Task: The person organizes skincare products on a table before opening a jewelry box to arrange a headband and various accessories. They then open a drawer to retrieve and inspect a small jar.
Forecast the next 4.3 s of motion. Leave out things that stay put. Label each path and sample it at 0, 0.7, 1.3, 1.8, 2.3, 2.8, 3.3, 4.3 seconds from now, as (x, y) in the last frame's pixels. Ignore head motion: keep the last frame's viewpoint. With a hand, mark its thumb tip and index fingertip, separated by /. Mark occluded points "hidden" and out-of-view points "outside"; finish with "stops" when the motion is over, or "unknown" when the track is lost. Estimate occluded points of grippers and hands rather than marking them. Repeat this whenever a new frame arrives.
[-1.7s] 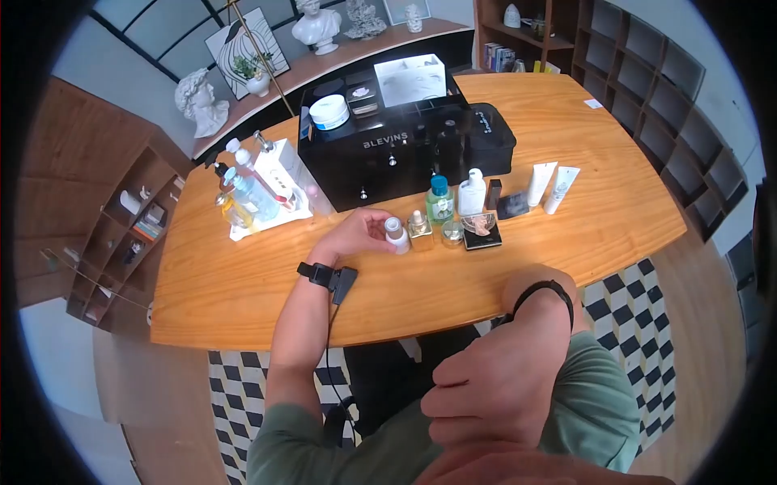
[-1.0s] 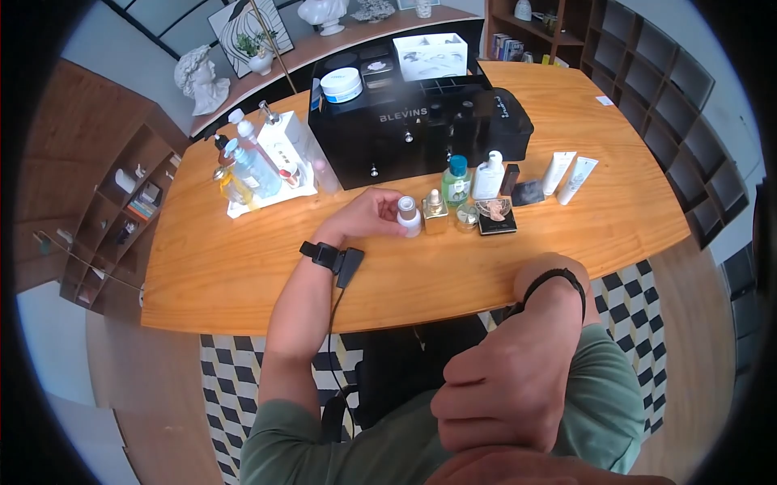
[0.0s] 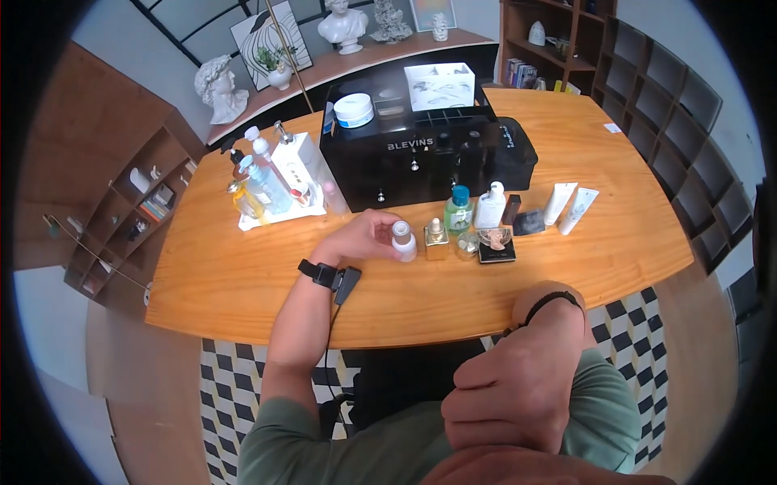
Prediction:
small white bottle with silver cap: (403, 241) (336, 86) (344, 104) (344, 120) (341, 106) (346, 117) (342, 122) (342, 123)
left hand: (400, 262)/(414, 237) (342, 92)/(341, 79) (349, 113)/(343, 102) (347, 123)/(337, 106) (343, 99)/(333, 93) (345, 112)/(334, 103) (343, 116)/(327, 105) (428, 234)/(417, 203)
right hand: (480, 444)/(486, 416) (481, 455)/(510, 432) (545, 409)/(522, 408) (508, 435)/(513, 407) (536, 413)/(522, 406) (499, 441)/(527, 413) (495, 440)/(525, 410) (507, 436)/(526, 414)

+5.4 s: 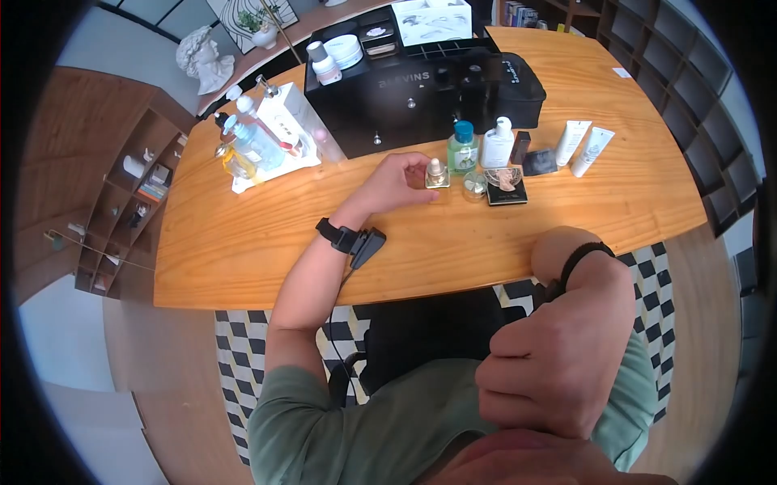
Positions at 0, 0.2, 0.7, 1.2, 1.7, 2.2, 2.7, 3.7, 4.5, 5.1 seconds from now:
square amber glass bottle: (437, 178) (435, 178) (433, 178) (433, 179) (369, 63) (363, 35) (356, 45) (348, 44) (349, 48) (348, 52)
left hand: (438, 197)/(436, 175) (438, 198)/(435, 176) (435, 199)/(433, 174) (434, 198)/(437, 171) (360, 81)/(362, 55) (357, 49)/(357, 31) (350, 63)/(349, 37) (343, 31)/(333, 34) (349, 41)/(337, 43) (346, 42)/(336, 44)
right hand: (512, 408)/(539, 386) (510, 410)/(539, 386) (502, 416)/(533, 390) (513, 406)/(540, 382) (514, 417)/(553, 390) (529, 411)/(559, 381) (539, 406)/(567, 377) (547, 400)/(573, 376) (543, 397)/(573, 375) (536, 401)/(568, 376)

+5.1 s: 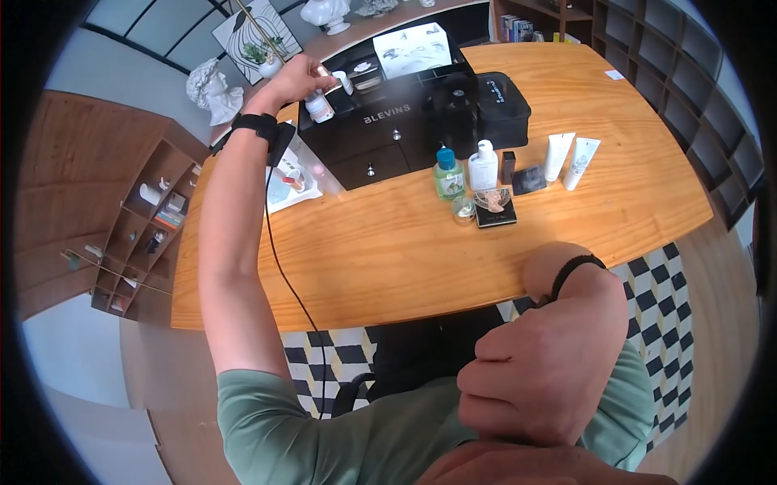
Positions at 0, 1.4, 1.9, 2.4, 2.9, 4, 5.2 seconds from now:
green bottle with teal cap: (448, 175) (452, 177) (449, 176) (404, 68) (389, 34) (394, 59) (396, 59)
left hand: (333, 81)/(325, 83) (453, 175)/(452, 151) (451, 169)/(447, 149) (384, 50)/(379, 26) (383, 11)/outside (398, 51)/(389, 34) (487, 163)/(492, 153)
right hand: (489, 417)/(520, 394) (510, 421)/(536, 395) (508, 423)/(541, 394) (507, 420)/(544, 394) (509, 419)/(543, 395) (508, 412)/(543, 388) (508, 428)/(543, 399)

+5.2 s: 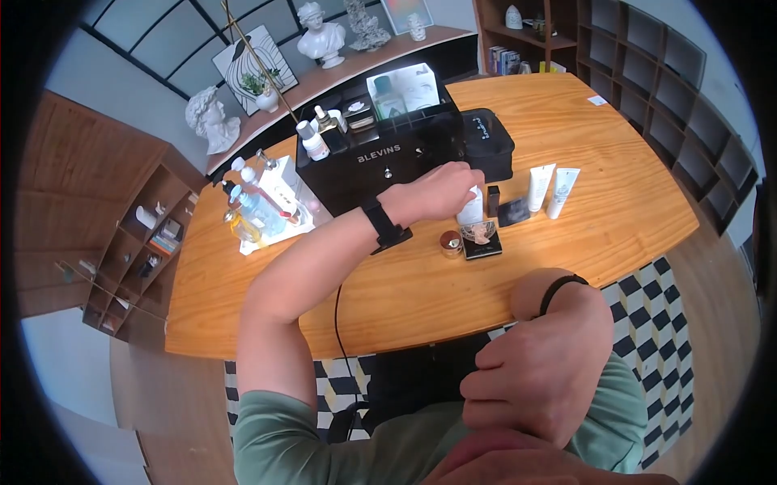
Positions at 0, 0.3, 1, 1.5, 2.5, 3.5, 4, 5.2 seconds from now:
white lotion pump bottle: (470, 204) (466, 189) (415, 71) (424, 89) stops
left hand: (472, 198)/(477, 188) (465, 175)/(471, 166) (406, 50)/(410, 40) (426, 72)/(424, 57) (417, 64)/(411, 38) (352, 230)/(346, 239) (351, 228)/(348, 236) (343, 223)/(340, 233)
right hand: (493, 433)/(524, 406) (499, 430)/(531, 402) (502, 421)/(537, 395) (508, 406)/(541, 388) (503, 414)/(541, 394) (423, 398)/(426, 372) (389, 374)/(385, 336) (359, 359)/(384, 345)

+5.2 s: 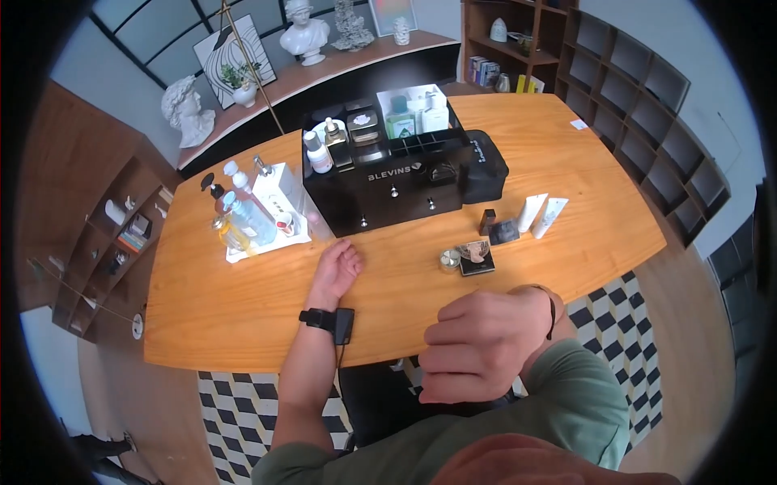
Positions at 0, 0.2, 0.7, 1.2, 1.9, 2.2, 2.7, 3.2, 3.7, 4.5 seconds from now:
cream-white cosmetic tube: (531, 212) (531, 212) (531, 212) (529, 215) (530, 206) (533, 191) (540, 92) (394, 38) (394, 67) (398, 92)
right hand: (426, 382)/(450, 368) (423, 392)/(445, 378) (554, 191)/(557, 181) (542, 204)/(536, 196) (543, 189)/(539, 186) (550, 173)/(548, 172) (558, 62)/(558, 61) (398, 4)/(403, 4) (389, 39)/(392, 39) (392, 72)/(397, 73)

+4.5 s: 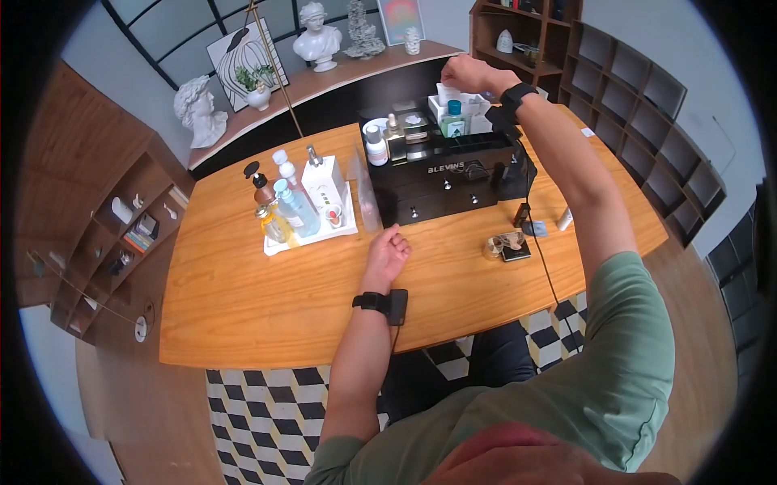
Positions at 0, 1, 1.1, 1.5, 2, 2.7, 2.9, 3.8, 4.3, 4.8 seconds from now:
white tube with blue print: (566, 218) (566, 218) (566, 218) (566, 218) (566, 218) (566, 218) (566, 218) (566, 218) (584, 195) (540, 47)
right hand: (447, 79)/(449, 81) (448, 73)/(454, 76) (449, 75)/(454, 77) (450, 72)/(450, 71) (450, 81)/(446, 82) (451, 84)/(443, 84) (456, 84)/(445, 83) (591, 200)/(584, 183) (589, 181)/(591, 179) (551, 29)/(553, 35)

